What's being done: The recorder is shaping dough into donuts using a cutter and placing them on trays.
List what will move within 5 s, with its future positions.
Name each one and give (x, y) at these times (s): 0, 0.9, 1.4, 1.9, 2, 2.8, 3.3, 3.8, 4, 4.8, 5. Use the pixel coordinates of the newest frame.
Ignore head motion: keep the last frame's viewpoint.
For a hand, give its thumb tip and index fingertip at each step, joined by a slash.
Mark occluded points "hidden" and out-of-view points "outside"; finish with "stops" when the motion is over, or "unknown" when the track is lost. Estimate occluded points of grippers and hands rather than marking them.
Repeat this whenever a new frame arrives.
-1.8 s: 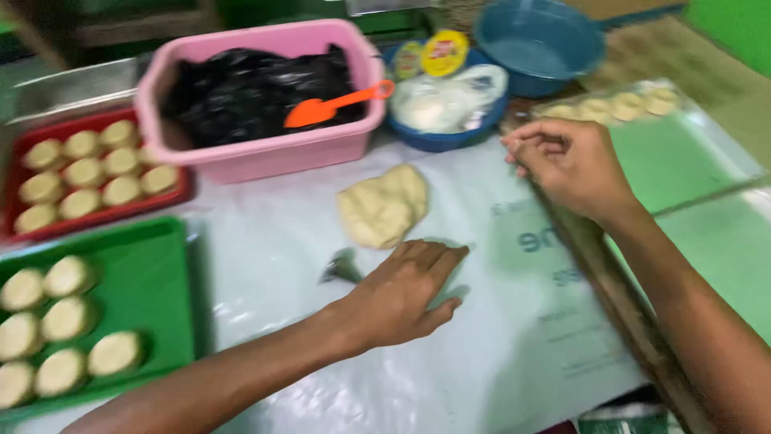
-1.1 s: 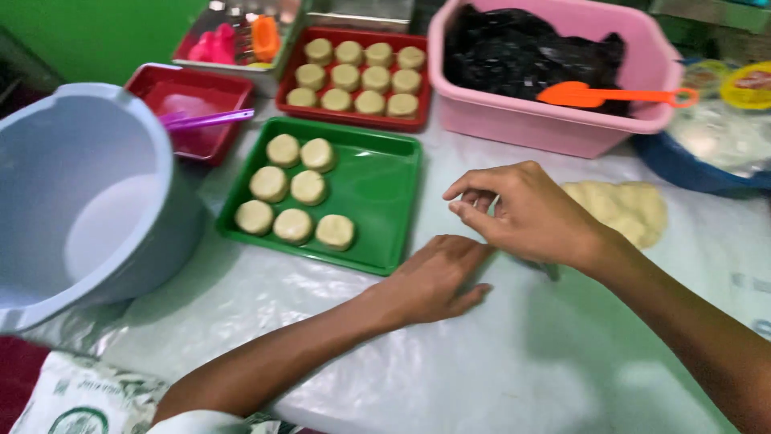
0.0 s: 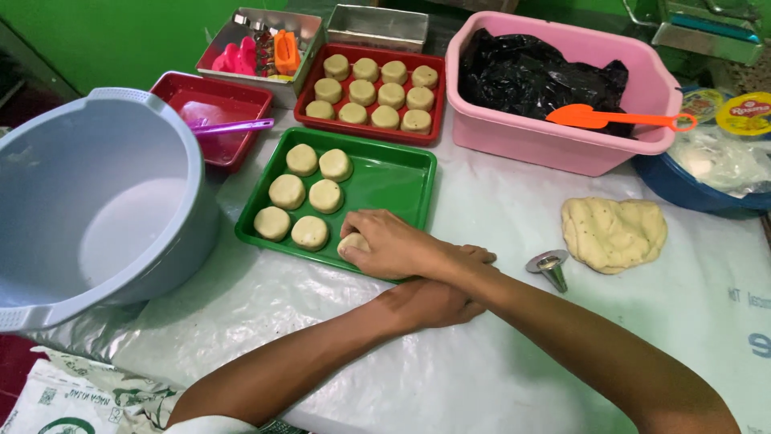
round dough piece: (353, 246) (507, 204) (520, 224) (523, 234) (524, 233) (507, 231) (501, 236) stops
metal cone donut hole cutter: (549, 268) (549, 268) (549, 268) (549, 268) (549, 268) (567, 213) (525, 211) (522, 217) (520, 216) (519, 220) (514, 222)
left hand: (502, 298)/(487, 279) (477, 225)/(494, 200) (520, 216)/(514, 215) (543, 259)/(522, 217) (549, 266)/(525, 213) (515, 254)/(508, 217) (514, 256)/(502, 220) (513, 257)/(502, 224) (513, 255)/(501, 222) (511, 257)/(507, 214) (505, 257)/(498, 204)
right hand: (350, 255)/(350, 242) (515, 201)/(519, 175) (520, 257)/(526, 198) (525, 249)/(522, 211) (525, 255)/(522, 210) (570, 225)/(573, 220) (526, 222)/(526, 220) (526, 228)/(522, 225) (526, 230)/(519, 225) (524, 236)/(510, 207) (522, 236)/(505, 207)

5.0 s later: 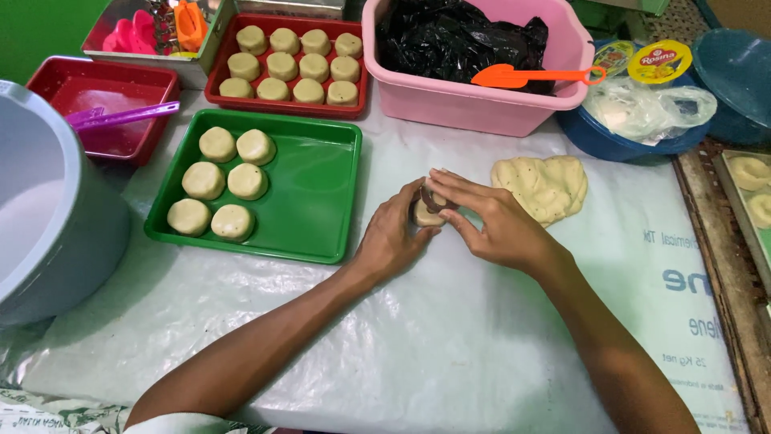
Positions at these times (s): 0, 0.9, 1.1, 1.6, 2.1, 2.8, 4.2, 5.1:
metal cone donut hole cutter: (435, 198) (429, 202) (428, 202) (428, 201) (429, 199) (442, 199) (466, 183) (466, 234)
left hand: (435, 234)/(425, 180) (435, 233)/(425, 179) (435, 232)/(425, 178) (436, 232)/(426, 180) (435, 232)/(426, 179) (437, 231)/(425, 182) (439, 232)/(428, 213) (432, 212)/(420, 199)
right hand: (443, 211)/(425, 183) (439, 214)/(420, 195) (437, 215)/(418, 197) (438, 217)/(420, 196) (438, 216)/(422, 194) (439, 221)/(428, 184) (461, 197)/(459, 163) (468, 231)/(469, 218)

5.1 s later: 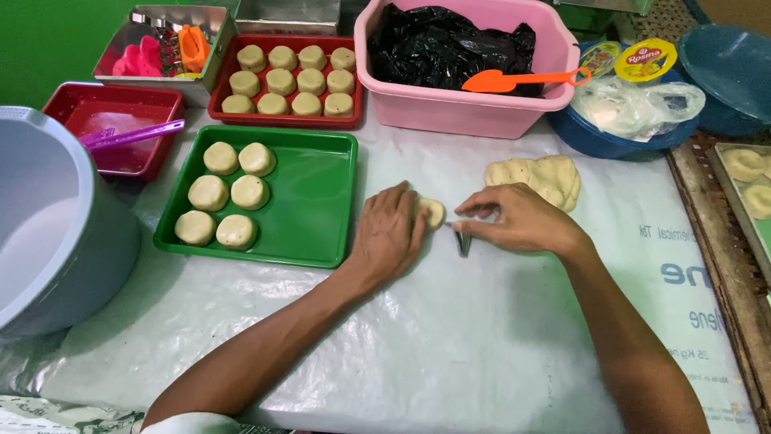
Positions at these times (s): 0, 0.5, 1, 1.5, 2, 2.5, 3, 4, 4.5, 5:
round dough piece: (431, 213) (429, 214) (448, 198) (616, 171) outside outside outside outside outside outside
left hand: (426, 212)/(414, 201) (419, 212)/(414, 209) (435, 201)/(422, 171) (578, 153)/(566, 132) outside outside outside outside (718, 310)/(740, 267) (571, 310)/(588, 261)
right hand: (461, 229)/(463, 217) (440, 220)/(438, 205) (454, 197)/(450, 179) (610, 163)/(602, 142) outside outside outside outside outside (653, 203)/(642, 186)

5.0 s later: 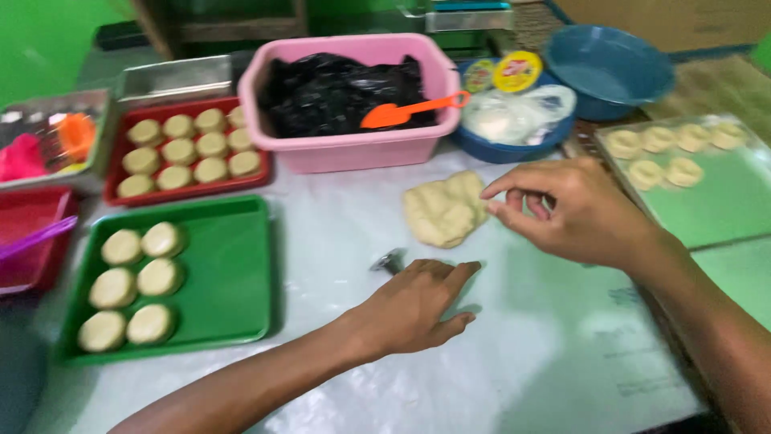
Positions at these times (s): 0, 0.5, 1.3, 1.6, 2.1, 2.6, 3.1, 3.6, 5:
round dough piece: (159, 276) (159, 276) (124, 290) (125, 292) (142, 295) (183, 270) (329, 258) (325, 242) (338, 275)
metal cone donut hole cutter: (389, 263) (389, 263) (389, 263) (389, 263) (389, 263) (389, 263) (389, 263) (378, 274) (344, 253)
left hand: (467, 318)/(474, 266) (321, 325)/(312, 285) (304, 325)/(294, 312) (301, 321)/(292, 312) (308, 321)/(296, 314) (297, 328)/(289, 301) (339, 266)/(331, 241) (345, 266)/(325, 217) (355, 286)/(341, 256)
right hand: (500, 208)/(488, 195) (276, 297)/(264, 284) (113, 309)/(97, 288) (111, 312)/(103, 285) (127, 312)/(121, 279) (173, 292)/(170, 263) (337, 250)/(324, 237) (380, 285)/(374, 269) (346, 267)/(339, 268)

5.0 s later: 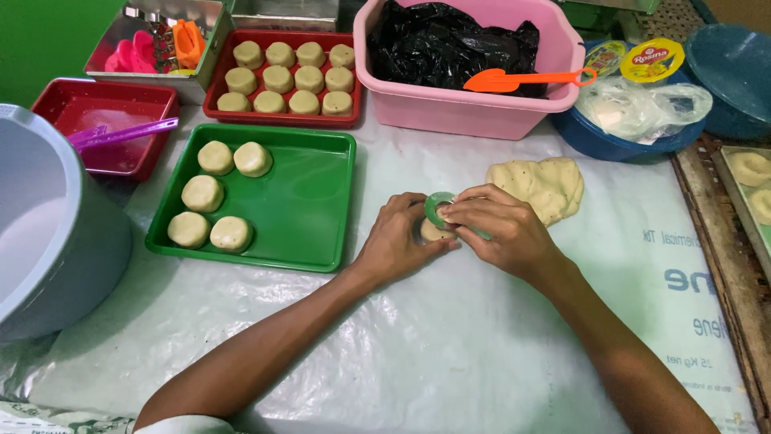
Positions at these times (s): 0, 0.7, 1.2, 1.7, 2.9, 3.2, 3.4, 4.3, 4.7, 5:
left hand: (452, 245)/(440, 213) (438, 217)/(447, 194) (438, 216)/(449, 194) (441, 218)/(448, 194) (443, 223)/(449, 194) (440, 244)/(433, 181) (442, 249)/(435, 181) stops
right hand: (454, 223)/(449, 222) (456, 231)/(452, 197) (456, 232)/(450, 197) (461, 232)/(451, 201) (457, 235)/(452, 198) (454, 222)/(444, 207) (457, 220)/(452, 214) (464, 231)/(448, 217) (453, 227)/(455, 215) (454, 220)/(460, 209)

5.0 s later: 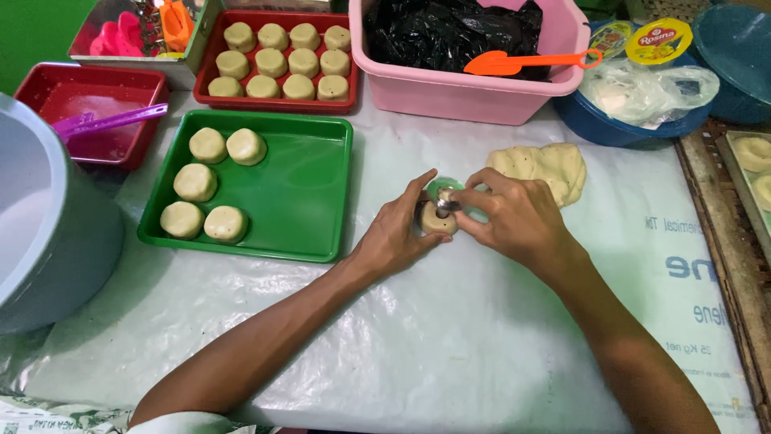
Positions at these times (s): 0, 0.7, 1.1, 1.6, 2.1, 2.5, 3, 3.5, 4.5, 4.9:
round dough piece: (437, 221) (445, 222) (448, 227) (444, 215) (443, 203) (450, 216) (449, 209) (455, 206) (439, 201) (442, 201)
metal cone donut hole cutter: (446, 199) (481, 201) (475, 203) (475, 231) stops
left hand: (442, 242)/(435, 172) (434, 223)/(435, 209) (442, 236)/(449, 209) (438, 214)/(429, 171) (428, 194)/(438, 164) (442, 214)/(448, 178) (446, 225)/(438, 169) (460, 243)/(432, 157) (433, 199)/(431, 172) (445, 211)/(432, 175)
right hand: (454, 210)/(460, 199) (500, 202)/(492, 197) (486, 212)/(478, 192) (464, 215)/(452, 193) (456, 204)/(446, 189) (462, 210)/(448, 191) (464, 203)/(450, 187) (466, 198)/(449, 183) (458, 200)/(450, 185) (454, 193)/(447, 179)

